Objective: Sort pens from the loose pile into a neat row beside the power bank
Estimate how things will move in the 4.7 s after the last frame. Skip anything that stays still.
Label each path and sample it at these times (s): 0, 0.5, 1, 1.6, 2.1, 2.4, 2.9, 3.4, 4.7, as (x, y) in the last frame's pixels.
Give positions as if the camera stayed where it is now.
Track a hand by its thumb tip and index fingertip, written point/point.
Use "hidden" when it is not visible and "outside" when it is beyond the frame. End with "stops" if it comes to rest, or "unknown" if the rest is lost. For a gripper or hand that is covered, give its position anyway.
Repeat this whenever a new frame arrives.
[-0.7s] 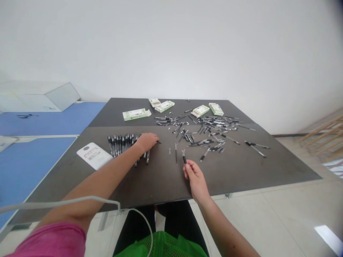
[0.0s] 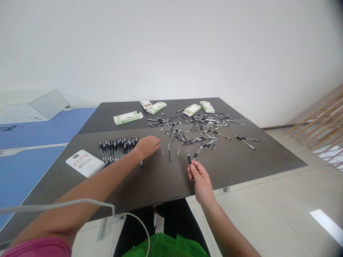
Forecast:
black-grip gel pen: (190, 163) (200, 164) (200, 164) (184, 168) (179, 171) (176, 172) (177, 178) (176, 177) (179, 173)
small silver pen tip: hidden hidden hidden (175, 149) (173, 159) (172, 159) (172, 163) (172, 164) (177, 160)
left hand: (161, 146)/(161, 144) (165, 127)/(165, 128) (167, 134)/(166, 135) (173, 150)/(175, 149) (175, 161)/(176, 161) (173, 161)/(176, 163) (173, 164)/(176, 166) (174, 164)/(176, 166) (157, 147)/(157, 149)
right hand: (192, 166)/(189, 164) (201, 167)/(198, 165) (202, 167)/(198, 165) (186, 173)/(182, 169) (178, 175)/(176, 171) (177, 175)/(174, 173) (175, 176)/(169, 178) (174, 177)/(171, 177) (180, 170)/(174, 173)

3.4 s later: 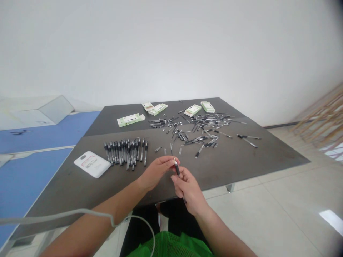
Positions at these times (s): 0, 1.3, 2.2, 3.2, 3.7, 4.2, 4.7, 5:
black-grip gel pen: (178, 174) (182, 171) (182, 172) (174, 171) (189, 170) (219, 164) (226, 164) (226, 165)
clear pen cap with black clip: (158, 149) (158, 149) (166, 163) (166, 165) (161, 147) (161, 145) stops
small silver pen tip: (175, 162) (179, 158) (173, 166) (180, 164) (183, 163) (218, 156) (227, 157) (229, 158)
left hand: (176, 162)/(179, 164) (159, 147)/(159, 149) (169, 167)/(171, 165) (164, 162)/(167, 162) (161, 143)/(162, 144) (184, 141)/(183, 142) (192, 136)/(191, 137) (213, 141)/(211, 142)
right hand: (177, 174)/(174, 174) (183, 168)/(176, 171) (181, 174)/(176, 175) (175, 173)/(170, 176) (189, 172)/(184, 174) (217, 166)/(211, 164) (224, 165)/(218, 163) (225, 166)/(219, 163)

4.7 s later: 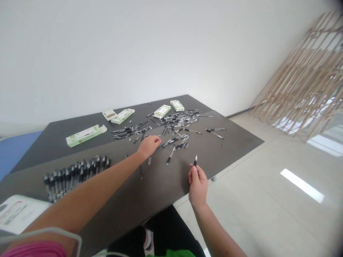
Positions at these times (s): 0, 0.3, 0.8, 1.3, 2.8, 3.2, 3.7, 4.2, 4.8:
black-grip gel pen: (195, 166) (196, 167) (197, 167) hidden (129, 185) (116, 173) (104, 176) stops
clear pen cap with black clip: hidden hidden (189, 143) (177, 145) (123, 175) (114, 165) (104, 165) stops
left hand: (161, 142)/(162, 142) (183, 143)/(182, 143) (190, 147)/(188, 147) (178, 146)/(178, 146) (104, 183)/(110, 171) (91, 184)/(97, 175) (92, 185)/(100, 176) (93, 185)/(101, 178) (96, 183)/(103, 175)

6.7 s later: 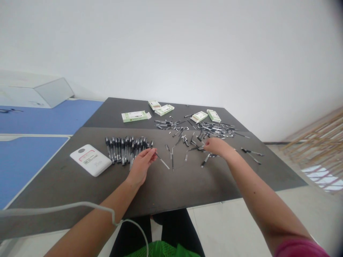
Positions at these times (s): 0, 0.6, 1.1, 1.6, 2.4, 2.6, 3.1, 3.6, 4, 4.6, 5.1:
black-grip gel pen: (203, 148) (175, 175) (176, 174) (179, 172) (204, 170) (204, 170) (203, 169) (203, 169) (202, 169) (182, 178) (184, 178)
thin pen ink refill: (162, 161) (162, 160) (163, 159) (174, 160) hidden hidden hidden hidden hidden hidden hidden
small silver pen tip: hidden hidden hidden hidden hidden hidden hidden hidden (198, 134) (180, 161) (180, 164)
left hand: (155, 150)/(156, 151) (152, 149)/(153, 149) (153, 150)/(154, 150) (175, 165)/(178, 161) (188, 137)/(184, 136) (188, 137)/(184, 136) (187, 138)/(186, 138) (189, 140)/(188, 138) (198, 135)/(196, 136) (181, 159)/(180, 159) (181, 164)/(183, 165)
right hand: (205, 150)/(205, 151) (182, 184)/(182, 187) (183, 184)/(182, 187) (184, 182)/(182, 183) (200, 177)/(197, 176) (200, 177)/(197, 177) (200, 176)/(197, 176) (200, 176)/(197, 176) (200, 176)/(196, 176) (185, 190)/(181, 188) (188, 185)/(179, 185)

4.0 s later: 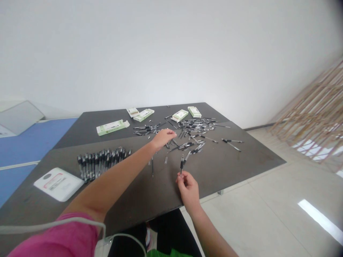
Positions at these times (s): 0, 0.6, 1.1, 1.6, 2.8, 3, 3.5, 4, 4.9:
black-grip gel pen: (181, 169) (160, 184) (156, 185) (158, 188) (157, 191) (158, 191) (157, 194) (170, 181) (165, 183)
small silver pen tip: (175, 134) (150, 168) (149, 172) (151, 173) (151, 176) (151, 175) (151, 179) (165, 167) (157, 171)
left hand: (175, 136)/(175, 137) (150, 166)/(151, 165) (150, 171)/(154, 171) (151, 174)/(156, 173) (150, 177)/(155, 177) (149, 176)/(156, 174) (150, 179)/(154, 179) (145, 156)/(148, 154) (145, 156)/(148, 160)
right hand: (179, 178)/(177, 177) (163, 195)/(160, 194) (161, 191)/(153, 193) (162, 191)/(155, 193) (162, 194)/(156, 201) (162, 195)/(156, 201) (161, 196)/(156, 203) (172, 184)/(166, 187) (167, 190)/(162, 188)

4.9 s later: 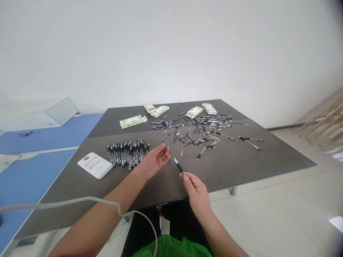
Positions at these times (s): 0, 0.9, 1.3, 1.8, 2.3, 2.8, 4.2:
black-grip gel pen: (182, 171) (180, 170) (181, 171) (182, 172) (194, 174) (205, 169) (194, 177)
clear pen cap with black clip: (164, 145) (171, 156) (174, 160) (168, 154) (166, 150) (168, 150) hidden
clear pen cap with black clip: hidden hidden hidden hidden hidden (176, 135) (176, 169)
small silver pen tip: (175, 160) hidden hidden (174, 161) (188, 163) (200, 158) (182, 172)
left hand: (165, 146)/(167, 149) (176, 161)/(175, 162) (175, 156)/(178, 162) (168, 151)/(173, 154) (167, 146)/(161, 149) (176, 135)/(173, 137) (176, 172)/(176, 170)

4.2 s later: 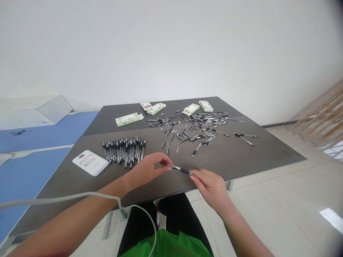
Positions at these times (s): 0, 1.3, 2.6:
black-grip gel pen: (188, 173) hidden (135, 152)
clear pen cap with black clip: (170, 165) hidden (135, 146)
left hand: (170, 168)/(171, 166) (138, 163)/(143, 157) (134, 158)/(132, 149)

